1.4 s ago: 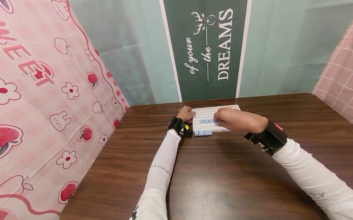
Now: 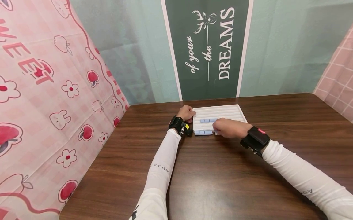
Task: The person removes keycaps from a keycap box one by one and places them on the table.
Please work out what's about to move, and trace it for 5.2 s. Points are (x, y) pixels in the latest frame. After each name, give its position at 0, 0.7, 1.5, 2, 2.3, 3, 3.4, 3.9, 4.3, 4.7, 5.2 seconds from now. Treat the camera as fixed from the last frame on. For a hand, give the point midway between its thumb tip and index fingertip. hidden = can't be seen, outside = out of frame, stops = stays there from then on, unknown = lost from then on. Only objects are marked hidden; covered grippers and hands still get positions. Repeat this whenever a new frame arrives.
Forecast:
right hand: (222, 134) (221, 135) (219, 134) (220, 131) (223, 128) (228, 129) (224, 127) (221, 119) (221, 109) (219, 107) (217, 111)

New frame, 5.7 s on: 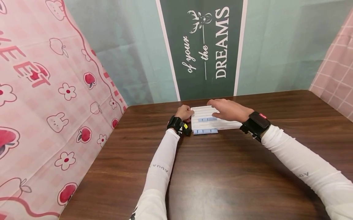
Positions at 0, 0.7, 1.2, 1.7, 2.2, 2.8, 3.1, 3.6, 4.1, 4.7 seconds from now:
light blue keycap: (211, 119) (211, 119) (211, 119) (211, 119) (210, 119) (211, 118) (211, 118) (212, 118) (212, 116) (213, 112)
right hand: (214, 112) (215, 117) (215, 119) (215, 119) (216, 119) (216, 119) (217, 118) (217, 118) (217, 117) (218, 113)

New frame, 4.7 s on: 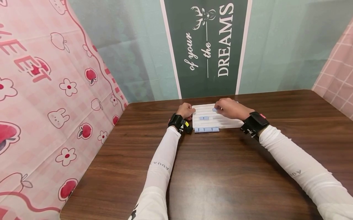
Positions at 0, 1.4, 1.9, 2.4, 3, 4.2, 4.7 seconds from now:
light blue keycap: (216, 110) (221, 112) (222, 115) (222, 120) (221, 125) (222, 129) (222, 129)
right hand: (220, 111) (228, 114) (229, 118) (229, 123) (229, 127) (229, 131) (229, 131)

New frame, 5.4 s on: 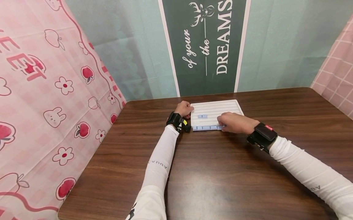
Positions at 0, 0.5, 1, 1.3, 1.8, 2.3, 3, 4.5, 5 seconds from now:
right hand: (227, 129) (226, 129) (227, 130) (229, 129) (234, 124) (234, 119) (232, 108) (216, 109) (211, 113)

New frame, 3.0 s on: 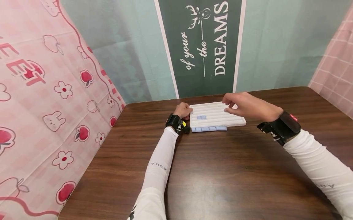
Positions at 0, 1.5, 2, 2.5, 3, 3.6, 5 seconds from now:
light blue keycap: (204, 117) (204, 117) (204, 117) (204, 117) (203, 118) (203, 117) (210, 109)
right hand: (229, 109) (214, 110) (209, 114) (206, 117) (206, 119) (207, 119) (214, 109)

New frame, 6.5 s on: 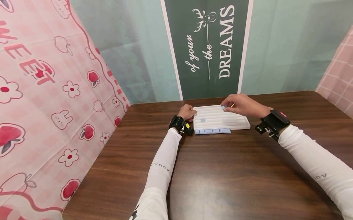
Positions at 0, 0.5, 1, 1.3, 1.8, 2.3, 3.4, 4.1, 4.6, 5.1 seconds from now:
light blue keycap: (223, 108) (227, 115) (231, 124) (232, 128) stops
right hand: (228, 109) (231, 116) (236, 126) (237, 129) stops

